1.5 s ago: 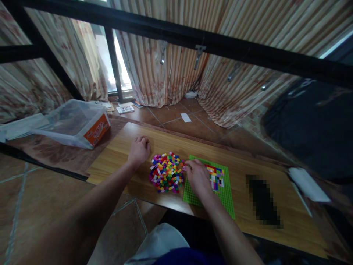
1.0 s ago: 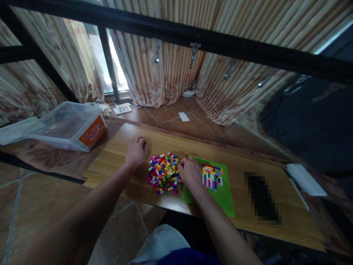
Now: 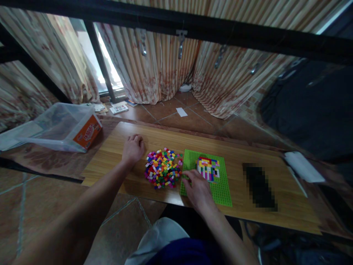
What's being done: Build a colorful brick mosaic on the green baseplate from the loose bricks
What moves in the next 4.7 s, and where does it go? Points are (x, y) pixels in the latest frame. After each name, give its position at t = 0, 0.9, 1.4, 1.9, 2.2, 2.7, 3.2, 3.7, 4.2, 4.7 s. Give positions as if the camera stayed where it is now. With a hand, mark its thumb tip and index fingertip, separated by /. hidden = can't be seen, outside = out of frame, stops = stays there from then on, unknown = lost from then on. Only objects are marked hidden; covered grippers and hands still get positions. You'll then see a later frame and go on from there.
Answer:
small orange brick: (183, 177) (207, 167) hidden hidden hidden hidden hidden hidden hidden hidden
small orange-red brick: hidden hidden hidden hidden hidden hidden hidden hidden (176, 172) (212, 170)
right hand: (185, 178)/(180, 175) (210, 168)/(208, 167) unknown

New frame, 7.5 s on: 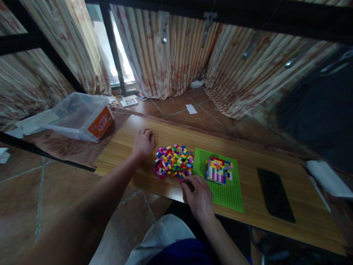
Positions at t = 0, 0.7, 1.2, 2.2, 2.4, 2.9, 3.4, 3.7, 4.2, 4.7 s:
small green brick: hidden (213, 175) (221, 169) (225, 169) (224, 169) hidden hidden hidden hidden hidden
small green brick: hidden hidden hidden hidden hidden hidden hidden hidden (213, 174) (223, 171)
right hand: (184, 183)/(183, 181) (215, 175)/(214, 174) (223, 169)/(221, 168) (226, 168)/(226, 168) (226, 167)/(226, 167) (207, 177)/(202, 175) (190, 178)/(183, 177) (189, 177)/(184, 177) (215, 176)/(211, 174) (225, 173)/(220, 170)

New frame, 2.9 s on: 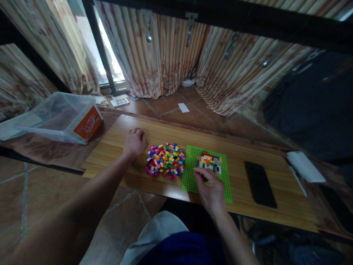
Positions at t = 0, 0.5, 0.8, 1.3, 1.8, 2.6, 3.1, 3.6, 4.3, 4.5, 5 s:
small green brick: hidden hidden hidden (204, 169) (212, 166) (211, 164) hidden hidden hidden hidden hidden
right hand: (198, 173)/(193, 170) (182, 174)/(176, 174) (181, 173)/(177, 174) (205, 170)/(202, 169) (215, 167)/(210, 165) (213, 170)/(208, 165) (210, 172)/(206, 165) (167, 166)/(164, 165) (215, 173)/(211, 168) (220, 169)/(215, 164) (216, 169)/(213, 162)

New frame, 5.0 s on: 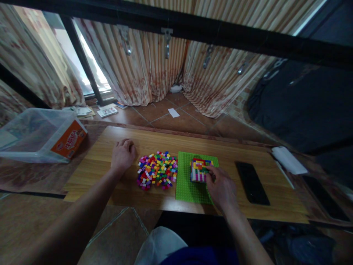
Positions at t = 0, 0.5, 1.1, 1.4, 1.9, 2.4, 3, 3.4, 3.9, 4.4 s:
small magenta brick: hidden hidden hidden hidden hidden hidden hidden hidden (170, 177) (185, 179)
right hand: (209, 174)/(205, 168) (209, 171)/(209, 163) (206, 167)/(208, 164) (206, 167)/(207, 164) (178, 189)/(174, 186) (165, 189)/(162, 192) (174, 182)/(168, 181) (176, 180)/(171, 178) (172, 178)/(168, 177) (186, 180)/(184, 178)

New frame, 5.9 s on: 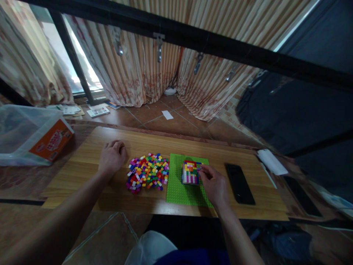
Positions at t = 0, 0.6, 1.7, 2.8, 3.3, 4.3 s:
small purple brick: hidden hidden hidden (164, 185) (201, 175) (198, 172)
right hand: (200, 171)/(199, 167) (200, 170)/(201, 169) (160, 191)/(158, 191) (167, 186)/(164, 185) (202, 177)/(200, 176) (198, 174)/(201, 173)

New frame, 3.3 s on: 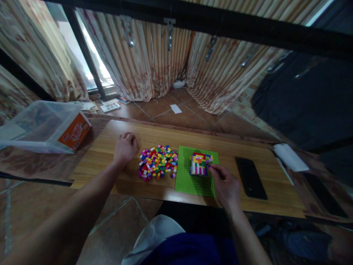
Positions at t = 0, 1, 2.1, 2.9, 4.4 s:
right hand: (211, 168)/(209, 168) (207, 165)/(210, 165) (186, 173)/(184, 173) (155, 176)/(153, 175) (217, 165)/(215, 164)

